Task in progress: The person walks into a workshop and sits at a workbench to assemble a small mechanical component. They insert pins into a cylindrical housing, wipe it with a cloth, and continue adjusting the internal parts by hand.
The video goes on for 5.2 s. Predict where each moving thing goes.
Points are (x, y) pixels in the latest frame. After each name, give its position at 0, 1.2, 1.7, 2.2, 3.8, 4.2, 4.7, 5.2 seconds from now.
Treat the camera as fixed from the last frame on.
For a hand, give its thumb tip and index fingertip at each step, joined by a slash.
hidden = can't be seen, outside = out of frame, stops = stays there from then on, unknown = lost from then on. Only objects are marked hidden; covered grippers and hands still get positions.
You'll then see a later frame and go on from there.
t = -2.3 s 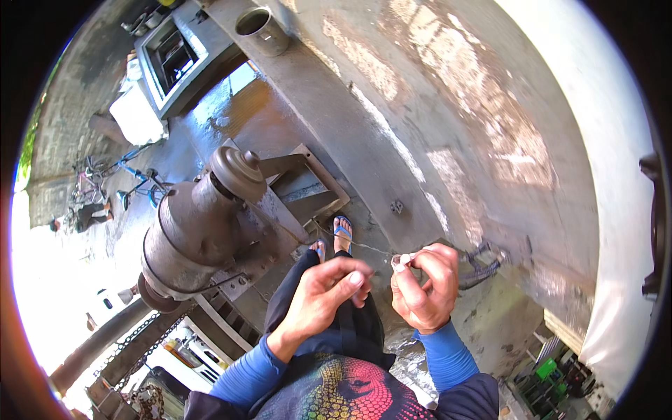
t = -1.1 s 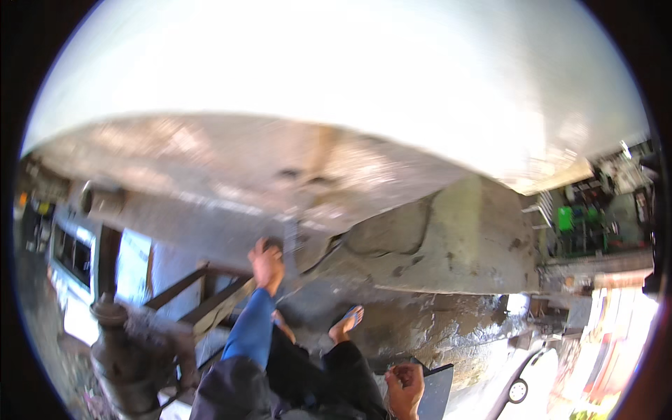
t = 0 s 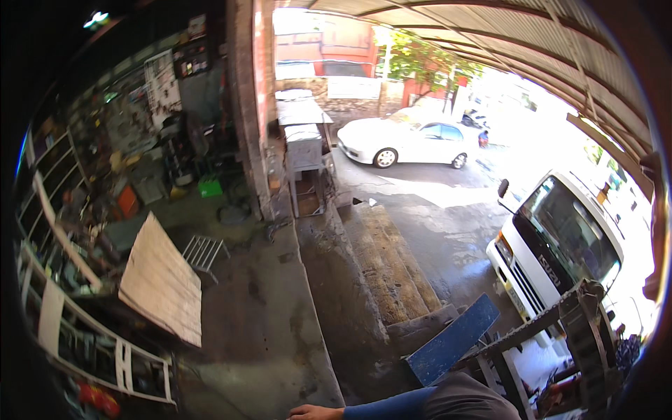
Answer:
black round solenoid cap: hidden (206, 162) (205, 148) (176, 144) (113, 199) (100, 211) (96, 230) (96, 228)
left hand: outside (180, 187)/(182, 190) (185, 162)/(188, 165) (172, 167)/(174, 169) (127, 214)/(129, 215) (105, 220)/(106, 219) (99, 225)/(100, 228) (97, 224)/(96, 226)
right hand: outside (213, 156)/(201, 163) (209, 143)/(204, 151) (179, 139)/(175, 147) (110, 197)/(112, 203) (97, 207)/(100, 216) (96, 227)/(94, 234) (97, 226)/(94, 233)

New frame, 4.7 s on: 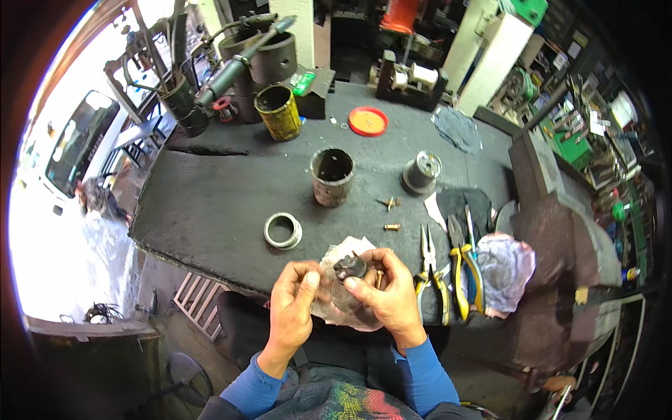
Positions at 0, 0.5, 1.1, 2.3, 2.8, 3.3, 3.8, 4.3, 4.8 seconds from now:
left hand: (314, 274)/(321, 275) (321, 269)/(330, 265) (355, 288)/(354, 277) (323, 250)/(324, 266) unknown
right hand: (346, 282)/(360, 262) (347, 289)/(363, 264) (382, 264)/(378, 247) (385, 269)/(398, 252) (389, 263)/(403, 247) (386, 265)/(402, 245) (377, 269)/(394, 250) (384, 271)/(401, 252) (380, 272)/(400, 254)

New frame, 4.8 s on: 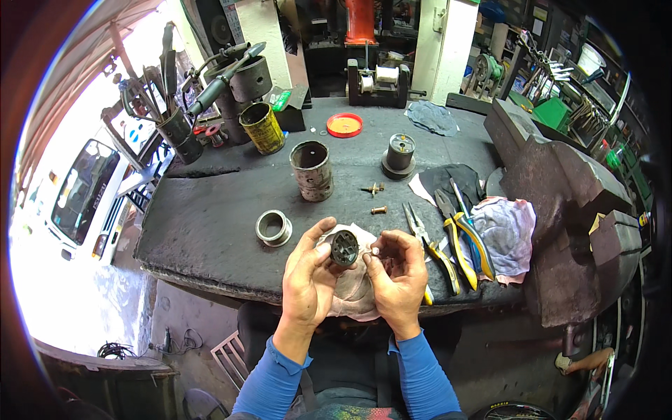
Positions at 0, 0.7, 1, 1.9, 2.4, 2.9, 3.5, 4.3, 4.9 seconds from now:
black round solenoid cap: (344, 248) (344, 253) (342, 246) (349, 252) (352, 253) (351, 256) (352, 257) (356, 261) (353, 252)
copper contact bolt: (374, 251) (375, 253) (366, 249) (362, 254) (359, 256) (359, 260) (361, 262) (364, 265) (358, 255)
left hand: (326, 248)/(332, 221) (321, 253)/(339, 227) (333, 263)/(337, 223) (346, 273)/(344, 229) (346, 275)/(345, 228) (340, 276)/(345, 231) (339, 275)/(346, 232) (344, 281)/(350, 234) (342, 270)/(350, 226)
right hand: (367, 255)/(384, 233) (370, 258)/(385, 234) (366, 258)/(379, 235) (366, 260)/(373, 250) (367, 268)/(368, 255) (365, 271)/(367, 254) (364, 273)/(368, 256) (368, 269)/(376, 252) (365, 262)/(371, 241)

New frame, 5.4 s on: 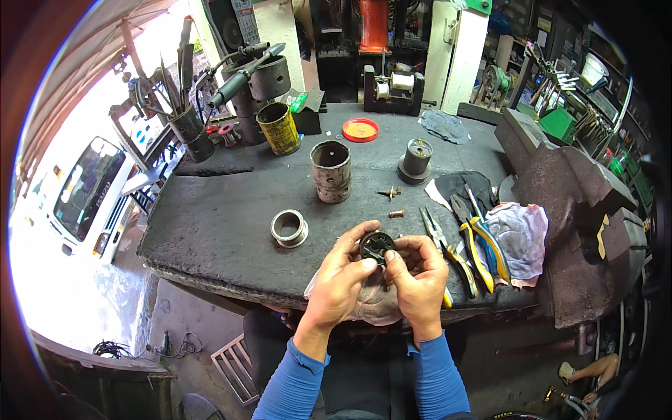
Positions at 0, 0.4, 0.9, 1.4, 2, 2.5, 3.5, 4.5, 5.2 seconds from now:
black round solenoid cap: (376, 248) (352, 252) (346, 263) (354, 274) (362, 281) (363, 283) (362, 285) (376, 284) (382, 285)
small metal washer: hidden (379, 249) (375, 244) (391, 252) (385, 279) hidden hidden hidden hidden
left hand: (371, 263)/(373, 226) (350, 253)/(350, 226) (338, 270)/(334, 246) (348, 276)/(346, 256) (356, 286)/(356, 265) (356, 287)/(358, 269) (357, 289)/(355, 272) (374, 293)/(372, 278) (380, 294)/(381, 278)
right hand: (387, 255)/(393, 246) (407, 251)/(402, 242) (382, 249)/(382, 239) (393, 260)/(392, 247) (388, 289)/(384, 271) (388, 290)/(386, 272) (393, 260)/(391, 282) (397, 267)/(402, 287) (398, 273)/(404, 284)

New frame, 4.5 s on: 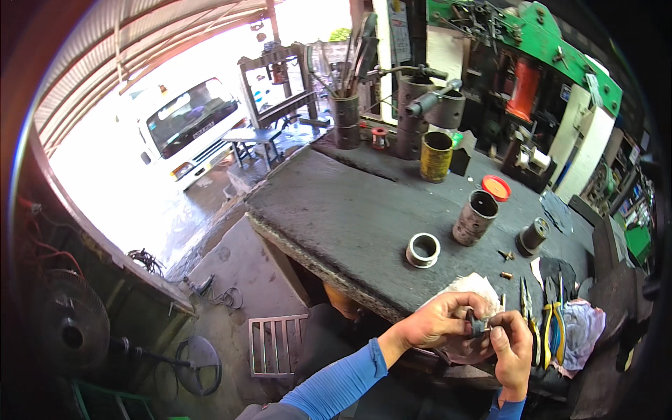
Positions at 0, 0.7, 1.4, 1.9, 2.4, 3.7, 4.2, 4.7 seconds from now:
left hand: (473, 332)/(476, 319) (474, 335)/(481, 322) (478, 332)/(481, 319) (488, 334)/(492, 319) (480, 334)/(489, 319) (488, 331)/(496, 318) (471, 337)/(490, 319) (468, 324)/(477, 309)
right hand: (498, 317)/(491, 335) (496, 322)/(492, 333) (496, 321)/(494, 335) (500, 321)/(494, 319) (497, 326)/(491, 325) (503, 319)/(494, 318) (496, 325)/(488, 331) (520, 283)/(520, 276)

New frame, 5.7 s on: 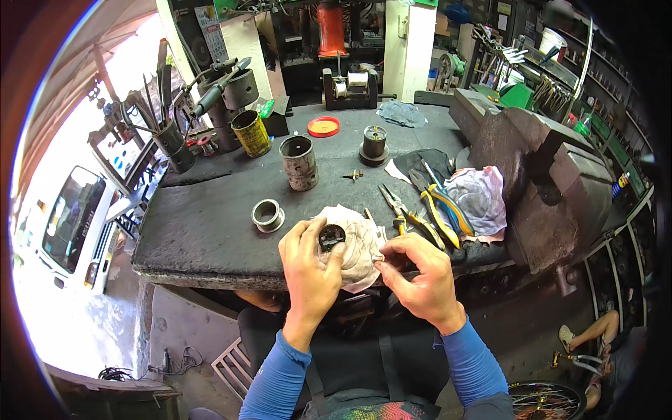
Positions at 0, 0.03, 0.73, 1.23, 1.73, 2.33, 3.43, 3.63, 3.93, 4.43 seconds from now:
copper contact bolt: (379, 258) (378, 261) (359, 293) (363, 300) (361, 306) (365, 313) (363, 319) (365, 318) (363, 317) (380, 302)
left hand: (343, 248)/(323, 222) (338, 249)/(321, 225) (349, 299)/(355, 284) (357, 299)/(359, 291) (353, 306)/(354, 297) (357, 310)/(361, 305) (356, 313)/(363, 313) (358, 315)/(365, 314) (354, 314)/(361, 312) (337, 319)/(346, 317)
right hand: (382, 265)/(388, 253) (379, 269)/(386, 257) (360, 305)/(366, 291) (365, 307)/(369, 296) (362, 313)/(363, 303) (367, 320)/(367, 309) (368, 322)/(368, 316) (372, 322)/(371, 315) (365, 322)/(366, 309) (379, 309)/(383, 296)

